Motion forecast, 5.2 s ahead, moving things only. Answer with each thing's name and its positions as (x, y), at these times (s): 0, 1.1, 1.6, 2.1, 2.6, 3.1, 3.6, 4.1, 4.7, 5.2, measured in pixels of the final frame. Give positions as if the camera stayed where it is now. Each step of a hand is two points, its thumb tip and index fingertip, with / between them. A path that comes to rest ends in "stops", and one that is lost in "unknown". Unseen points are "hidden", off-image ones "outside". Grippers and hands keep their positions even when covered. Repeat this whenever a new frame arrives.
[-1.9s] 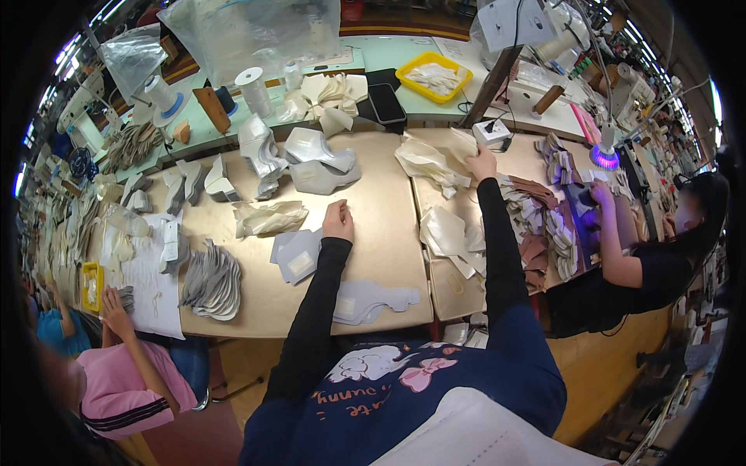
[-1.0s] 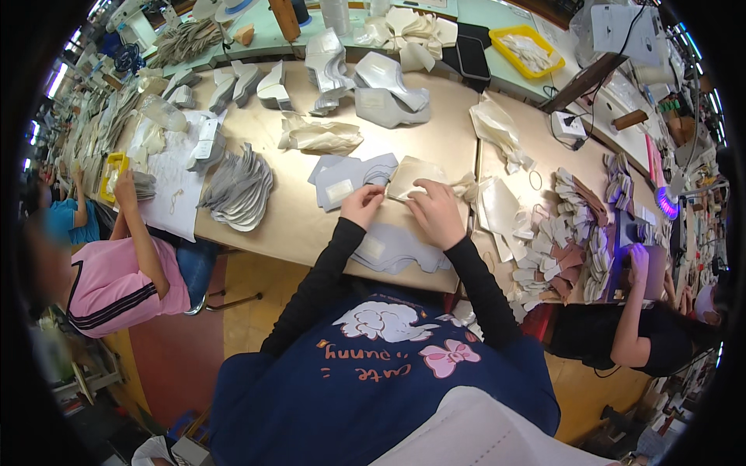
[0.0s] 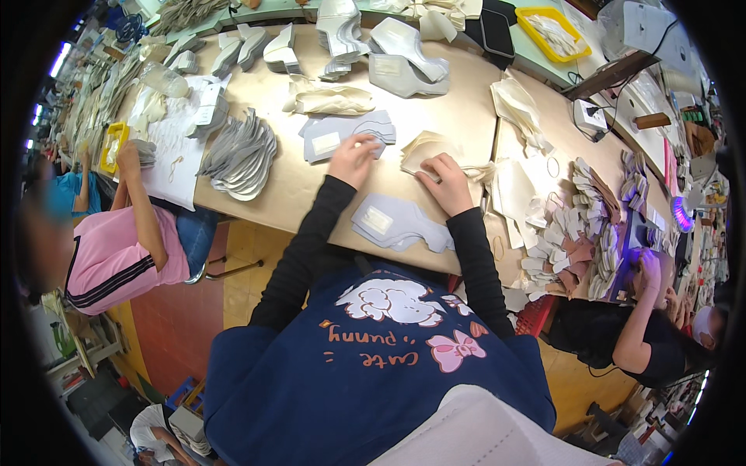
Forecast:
thin white lining piece: hidden hidden hidden hidden hidden hidden hidden hidden (424, 162) (503, 175)
left hand: (372, 159)/(379, 148) (417, 165)/(419, 166) (410, 164)/(413, 160) (408, 171)/(411, 166) (419, 177)/(415, 167) (420, 179)/(415, 169) (420, 179)/(416, 170) (419, 180)/(416, 170) (419, 179)/(415, 171) (417, 156)/(406, 154)
right hand: (420, 176)/(426, 169) (420, 177)/(431, 167) (424, 173)/(428, 166) (424, 174)/(424, 171) (425, 171)/(430, 172) (424, 172)/(427, 170) (424, 172)/(427, 170) (425, 171)/(427, 169) (426, 171)/(427, 169) (511, 192)/(513, 185)

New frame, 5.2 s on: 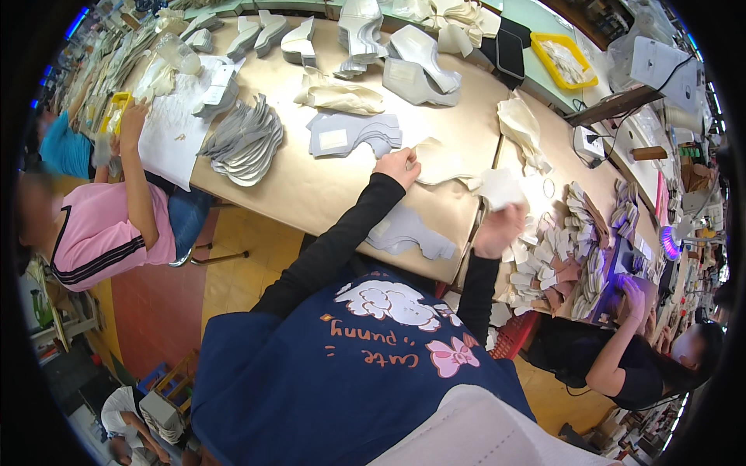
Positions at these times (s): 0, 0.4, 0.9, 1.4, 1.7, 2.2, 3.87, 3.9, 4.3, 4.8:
thin white lining piece: (501, 190) (513, 251) (398, 244) (433, 221) (453, 221) (461, 222) (404, 234) (400, 234) (396, 226) (396, 226)
grey shoe panel with patch: (408, 233) (408, 233) (408, 233) (398, 229) (404, 231) (406, 234) (346, 126) stops
left hand: (419, 163)/(408, 160) (441, 214)/(444, 190) (386, 234)/(395, 227) (377, 239)/(369, 200) (380, 245)/(371, 206) (383, 240)/(380, 209) (366, 224)/(368, 217) (363, 222)/(365, 215) (358, 217)/(359, 211) (367, 225)/(363, 215)
right hand: (508, 208)/(510, 200) (507, 257)/(512, 247) (408, 242)/(405, 229) (444, 227)/(443, 217) (462, 228)/(462, 219) (472, 228)/(475, 215) (412, 236)/(410, 227) (409, 234)/(408, 225) (402, 228)/(402, 219) (402, 228)/(401, 218)

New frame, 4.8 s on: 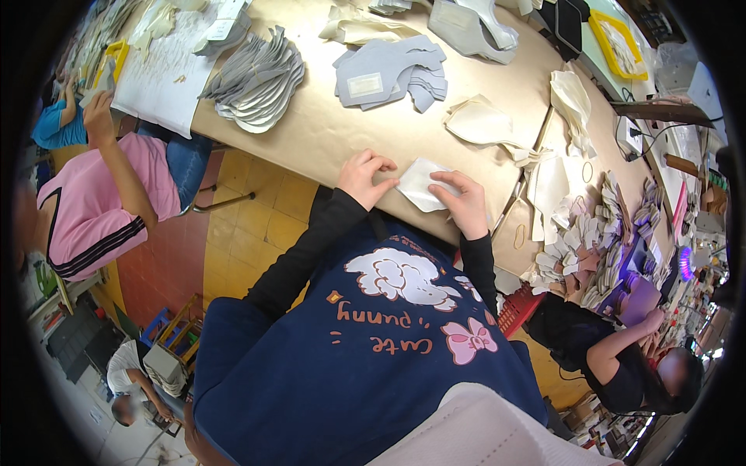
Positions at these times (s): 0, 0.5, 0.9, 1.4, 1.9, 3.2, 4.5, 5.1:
left hand: (394, 181)/(391, 169) (396, 185)/(416, 167) (411, 191)/(415, 166) (422, 199)/(437, 188) (434, 210)/(460, 198) (464, 217)/(473, 210) (471, 210)/(470, 209) (471, 210)/(470, 208)
right hand: (433, 188)/(434, 177) (433, 187)/(433, 176) (452, 194)/(449, 184) (464, 201)/(469, 183) (480, 216)/(486, 198) (478, 234)/(482, 226) stops

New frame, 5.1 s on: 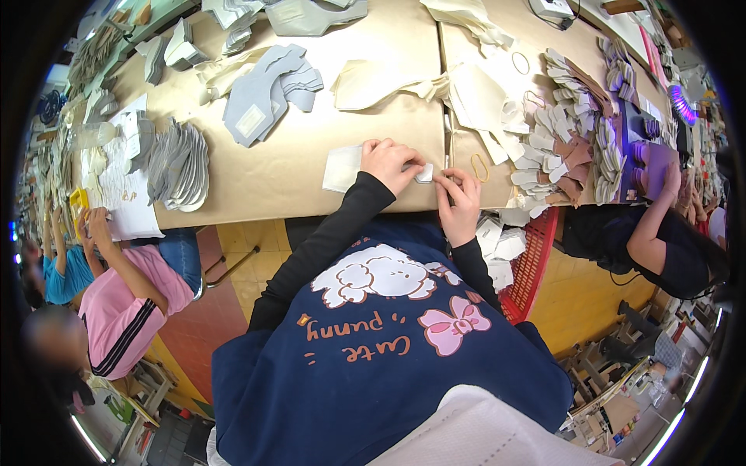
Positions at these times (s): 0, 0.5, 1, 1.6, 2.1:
left hand: (419, 167)/(418, 167) (418, 167)/(417, 166) (415, 167)/(418, 154) (391, 167)/(395, 154) (395, 164)/(394, 160)
right hand: (441, 185)/(439, 178) (435, 190)/(432, 176) (424, 188)/(428, 163) (417, 169)/(418, 160) (415, 166)/(419, 161)

